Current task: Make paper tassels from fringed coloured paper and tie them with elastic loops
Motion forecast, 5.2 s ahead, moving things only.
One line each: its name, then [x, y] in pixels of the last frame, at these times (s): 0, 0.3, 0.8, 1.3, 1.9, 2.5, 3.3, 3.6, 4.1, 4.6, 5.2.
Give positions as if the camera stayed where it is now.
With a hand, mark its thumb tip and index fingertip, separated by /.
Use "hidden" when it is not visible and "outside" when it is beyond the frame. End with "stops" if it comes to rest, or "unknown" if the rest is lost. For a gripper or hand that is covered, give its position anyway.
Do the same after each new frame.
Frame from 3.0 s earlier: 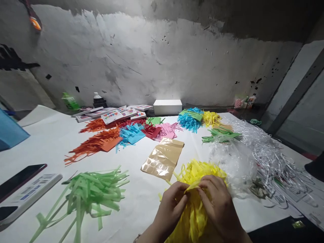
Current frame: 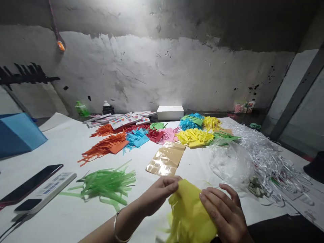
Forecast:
yellow fringed tassel paper: [190, 213] [192, 215] [196, 192] [182, 192] [181, 196] [176, 199] [178, 202] [177, 202] [175, 202] stops
left hand: [181, 183]/[187, 197] [186, 209]/[208, 228] [172, 201]/[175, 212] [154, 186]/[156, 197] [148, 189]/[147, 192] [154, 199]/[165, 196] [171, 222]/[177, 216] [171, 224]/[177, 217] [168, 219]/[176, 219] [169, 195]/[168, 203] [173, 204]/[173, 201]
right hand: [214, 210]/[199, 197] [210, 200]/[198, 188] [224, 199]/[213, 187] [211, 187]/[198, 176] [200, 204]/[190, 199] [197, 211]/[185, 202] [193, 218]/[187, 212] [186, 219]/[182, 215] [187, 215]/[179, 211] [183, 187]/[184, 196] [179, 201]/[176, 205]

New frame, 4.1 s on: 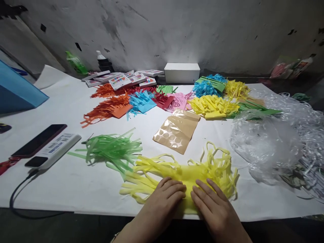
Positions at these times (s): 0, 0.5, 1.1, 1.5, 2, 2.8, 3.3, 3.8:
left hand: [178, 197]/[188, 199] [179, 170]/[178, 177] [184, 181]/[185, 179] [181, 185]/[179, 190] [177, 173]/[176, 179] [180, 182]/[180, 187] [187, 182]/[182, 186] [184, 182]/[182, 187]
right hand: [204, 202]/[192, 194] [197, 166]/[197, 173] [193, 183]/[188, 184] [199, 190]/[193, 190] [193, 182]/[190, 182] [203, 188]/[198, 189] [193, 185]/[191, 189] [190, 187]/[189, 190]

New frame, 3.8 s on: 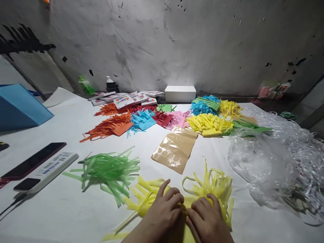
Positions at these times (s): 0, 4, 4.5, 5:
yellow fringed tassel paper: [187, 207] hidden [260, 241] outside
left hand: [184, 206]/[181, 214] [255, 162]/[251, 157] [282, 222]/[262, 215] outside

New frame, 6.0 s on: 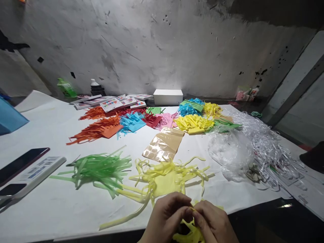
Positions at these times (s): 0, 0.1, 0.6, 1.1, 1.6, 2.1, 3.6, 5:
yellow fringed tassel paper: [190, 228] [189, 228] [188, 227] [157, 212] [77, 188] stops
yellow fringed tassel paper: [166, 181] [166, 181] [166, 181] [166, 181] [168, 181] [173, 190] [172, 197] [172, 214]
left hand: [191, 209]/[191, 209] [190, 206]/[190, 214] [175, 211]/[181, 217] [136, 191]/[140, 199] [165, 194]/[172, 190] [171, 212]/[175, 208] [164, 197]/[169, 203] [167, 214]/[166, 224]
right hand: [195, 214]/[193, 225] [193, 214]/[191, 225] [190, 212]/[184, 216] [176, 208]/[171, 197] [177, 196]/[171, 197] [182, 211]/[175, 211] [203, 187]/[200, 185] [183, 215]/[181, 221]

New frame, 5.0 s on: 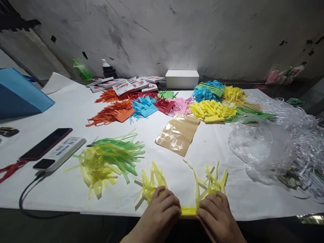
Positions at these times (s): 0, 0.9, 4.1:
yellow fringed tassel paper: [188, 211] [189, 216] outside
left hand: [182, 209]/[181, 218] [181, 211]/[183, 220] [260, 196]/[248, 189]

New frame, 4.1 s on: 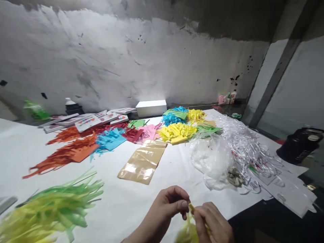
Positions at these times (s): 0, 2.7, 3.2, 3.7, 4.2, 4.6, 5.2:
yellow fringed tassel paper: [190, 224] [48, 163] stops
glossy brown sheet of adhesive dots: [143, 162] [161, 164] stops
pink fringed paper: [150, 133] [150, 133] [147, 132] [133, 132] [132, 204] [141, 212] [145, 209]
left hand: [191, 204]/[188, 202] [146, 155]/[147, 154] [154, 139]/[153, 136] [129, 126]/[130, 130] [125, 197]/[130, 200] [136, 203]/[140, 213] [140, 204]/[142, 214]

